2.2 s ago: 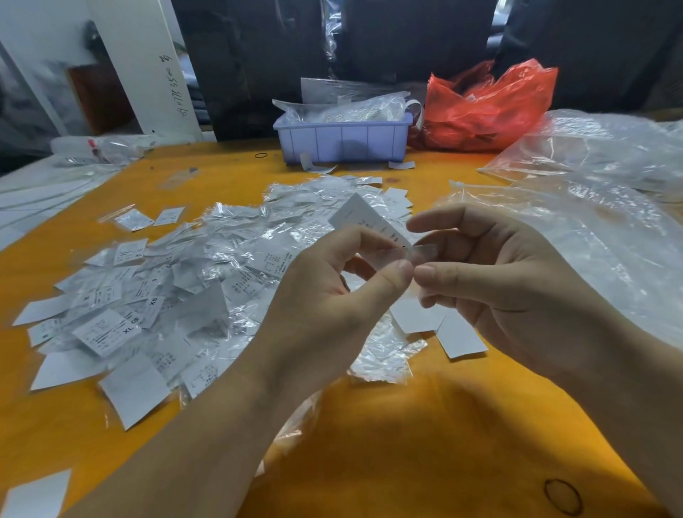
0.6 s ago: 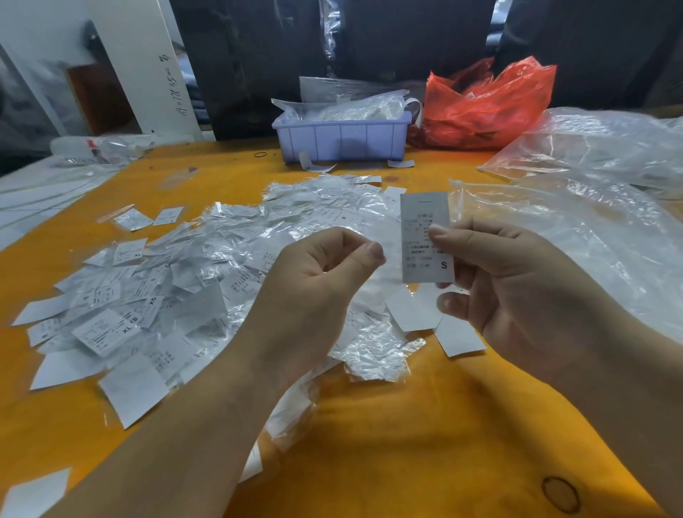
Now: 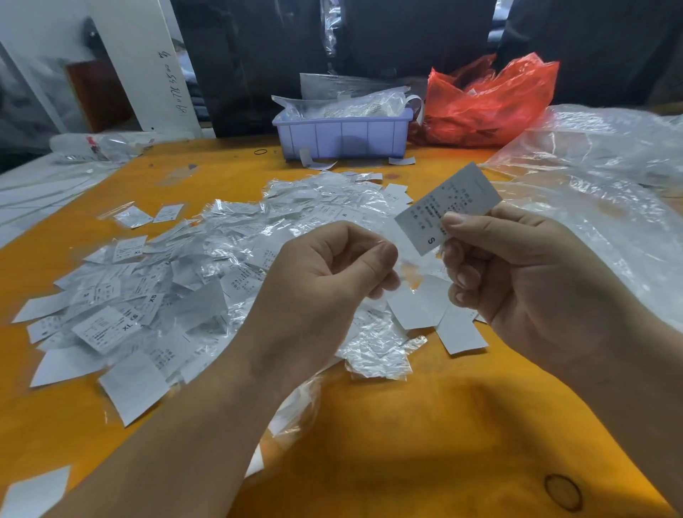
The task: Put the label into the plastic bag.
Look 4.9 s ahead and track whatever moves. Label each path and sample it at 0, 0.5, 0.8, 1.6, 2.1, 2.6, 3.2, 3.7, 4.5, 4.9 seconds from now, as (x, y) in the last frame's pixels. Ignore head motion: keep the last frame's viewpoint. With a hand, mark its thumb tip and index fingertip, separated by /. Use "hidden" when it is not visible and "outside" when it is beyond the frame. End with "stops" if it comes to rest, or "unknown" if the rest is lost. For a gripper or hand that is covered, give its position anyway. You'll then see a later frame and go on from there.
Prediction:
white paper label marked S: (448, 208) (450, 205) (440, 212) (432, 231) (450, 223) (452, 223) (435, 236) (464, 212) (436, 237) (439, 241)
small clear plastic bag: (400, 269) (386, 239) (354, 210) (378, 242) (395, 273) (388, 264) (378, 271) (377, 264) (352, 247) (353, 250)
left hand: (395, 250)/(401, 260) (391, 233)/(395, 244) (349, 205)/(371, 214) (385, 238)/(396, 233) (400, 272)/(398, 262) (396, 271)/(400, 240) (406, 281)/(397, 245) (396, 258)/(401, 247) (378, 243)/(378, 231) (382, 245)/(379, 230)
right hand: (448, 224)/(428, 220) (437, 231)/(437, 219) (442, 235)/(434, 234) (430, 255)/(386, 228) (438, 250)/(418, 225) (441, 245)/(415, 228) (428, 261)/(402, 244) (448, 228)/(429, 215) (421, 270)/(401, 245) (429, 272)/(408, 254)

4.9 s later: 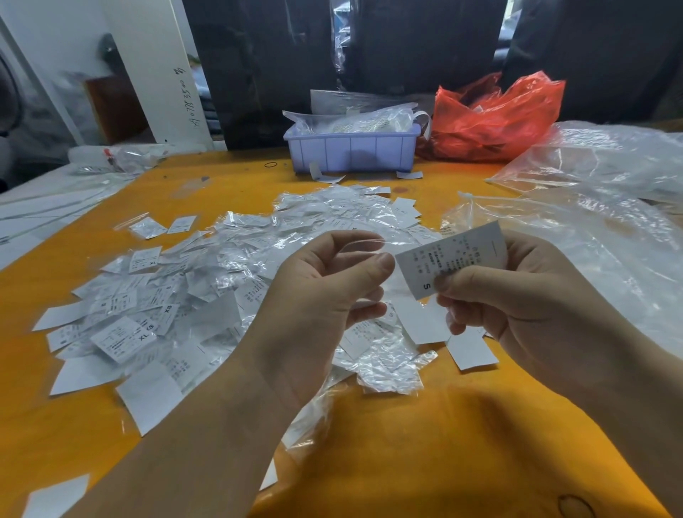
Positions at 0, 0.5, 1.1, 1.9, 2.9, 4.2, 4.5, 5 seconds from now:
white paper label marked S: (451, 260) (455, 255) (468, 251) (485, 246) (474, 250) (470, 255) (468, 250) (460, 265)
small clear plastic bag: (368, 267) (381, 271) (374, 267) (375, 274) (376, 276) stops
left hand: (396, 263)/(394, 248) (426, 286)/(410, 268) (388, 258)/(397, 270) (419, 274)/(413, 289) (411, 275)/(423, 277) (412, 278)/(418, 275) (417, 280)/(412, 277) (412, 276)/(404, 272)
right hand: (441, 290)/(422, 272) (443, 290)/(419, 270) (445, 271)/(424, 252) (462, 280)/(440, 272) (444, 276)/(425, 269) (440, 292)/(420, 275) (431, 286)/(415, 273) (423, 295)/(409, 282)

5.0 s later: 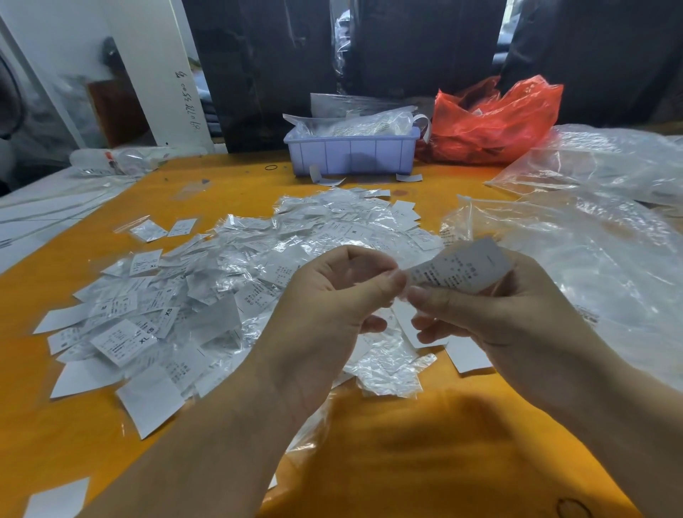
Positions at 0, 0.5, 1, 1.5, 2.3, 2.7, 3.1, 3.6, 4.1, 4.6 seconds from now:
white paper label marked S: (458, 269) (467, 257) (465, 236) (458, 242) (450, 244) (447, 247) (449, 250) (438, 250) (428, 259) (387, 299)
small clear plastic bag: (379, 280) (384, 285) (382, 286) (381, 291) (393, 291) (388, 295) (384, 296) (380, 295) (376, 295) (385, 299)
left hand: (411, 280)/(403, 276) (418, 272)/(409, 272) (407, 279)/(404, 275) (410, 284)/(403, 278) (419, 281)/(415, 281) (422, 285)/(422, 272) (426, 285)/(409, 269) (416, 290)/(408, 273) (406, 278)/(408, 277) (409, 284)/(408, 274)
right hand: (421, 299)/(407, 285) (416, 302)/(417, 290) (429, 287)/(422, 276) (414, 293)/(410, 282) (424, 292)/(402, 279) (423, 293)/(399, 280) (432, 277)/(416, 270) (430, 272)/(405, 263) (421, 276)/(412, 280) (414, 286)/(415, 303)

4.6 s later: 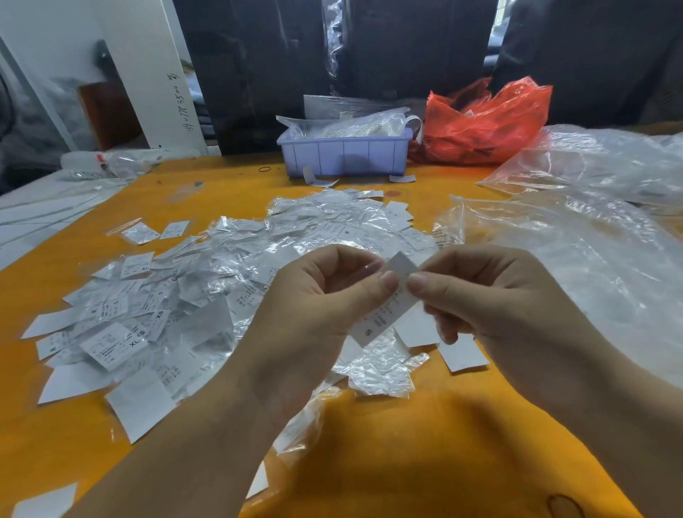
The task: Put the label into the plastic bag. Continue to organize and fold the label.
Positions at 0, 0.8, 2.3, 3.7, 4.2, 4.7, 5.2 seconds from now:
white paper label marked S: (379, 299) (329, 387) stops
small clear plastic bag: (377, 299) (325, 394) stops
white paper label marked M: (415, 327) (415, 327) (430, 331) (411, 309) (385, 309) (381, 288) (364, 274)
small clear plastic bag: hidden hidden hidden (469, 272) (439, 275) (428, 281) (421, 262)
left hand: (398, 283)/(398, 273) (375, 295)/(367, 266) (439, 338)/(416, 323) (406, 303)/(402, 306) (377, 281)/(379, 272) (368, 273)/(385, 268) (353, 270)/(344, 247)
right hand: (404, 285)/(405, 302) (437, 305)/(430, 287) (495, 303)/(461, 273) (503, 295)/(474, 283) (445, 280)/(436, 276) (432, 309)/(407, 270) (433, 284)/(441, 269)

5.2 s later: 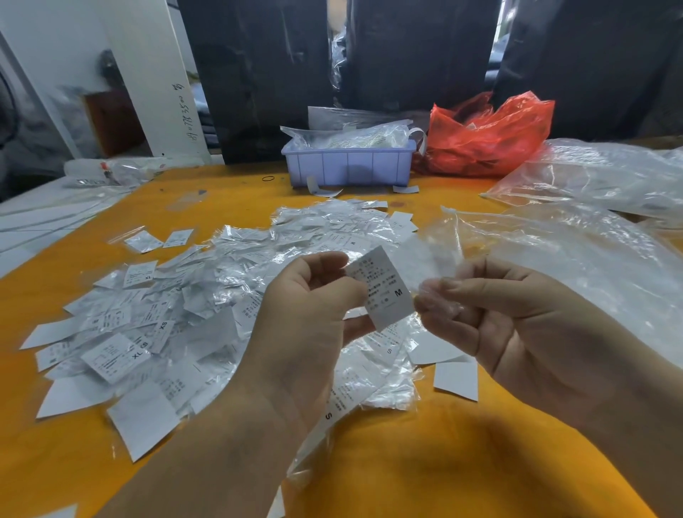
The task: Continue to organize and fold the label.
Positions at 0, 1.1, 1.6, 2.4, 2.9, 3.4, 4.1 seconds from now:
white paper label marked M: (379, 288) (402, 283) (407, 317) (422, 348) (433, 354) (419, 340) (419, 341)
small clear plastic bag: (435, 276) (438, 264) (438, 277) (436, 273) (449, 280) (444, 273) (446, 279)
left hand: (364, 282)/(354, 259) (392, 289)/(421, 292) (425, 306)/(422, 311) (441, 342)/(456, 333) (445, 347)/(467, 343) (427, 326)/(442, 338) (426, 325)/(441, 333)
right hand: (448, 299)/(455, 283) (445, 292)/(456, 291) (418, 302)/(430, 294) (450, 287)/(441, 289) (446, 316)/(422, 265) (439, 282)/(434, 297) (436, 296)/(429, 297)

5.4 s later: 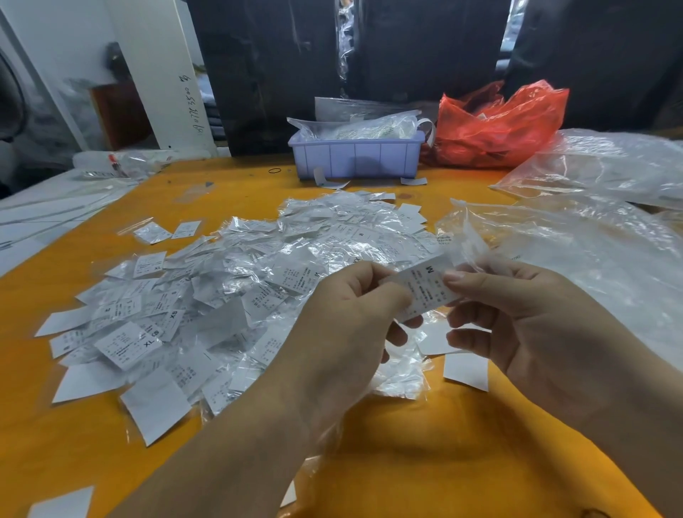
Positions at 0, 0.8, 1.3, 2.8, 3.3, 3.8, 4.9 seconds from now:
white paper label marked M: (422, 287) (419, 280) (413, 278) (426, 289) (408, 279) (398, 272) (419, 288)
small clear plastic bag: (470, 254) (468, 253) (460, 265) (456, 275) (450, 267) (446, 261) (447, 270)
left hand: (405, 288)/(423, 292) (405, 284)/(421, 286) (389, 286)/(408, 282) (423, 294)/(430, 297) (403, 276)/(416, 282) (394, 271)/(407, 274) (420, 291)/(427, 300)
right hand: (448, 282)/(424, 287) (447, 288)/(422, 276) (454, 262)/(422, 267) (463, 261)/(422, 275) (455, 273)/(415, 277) (453, 272)/(410, 270) (433, 283)/(420, 303)

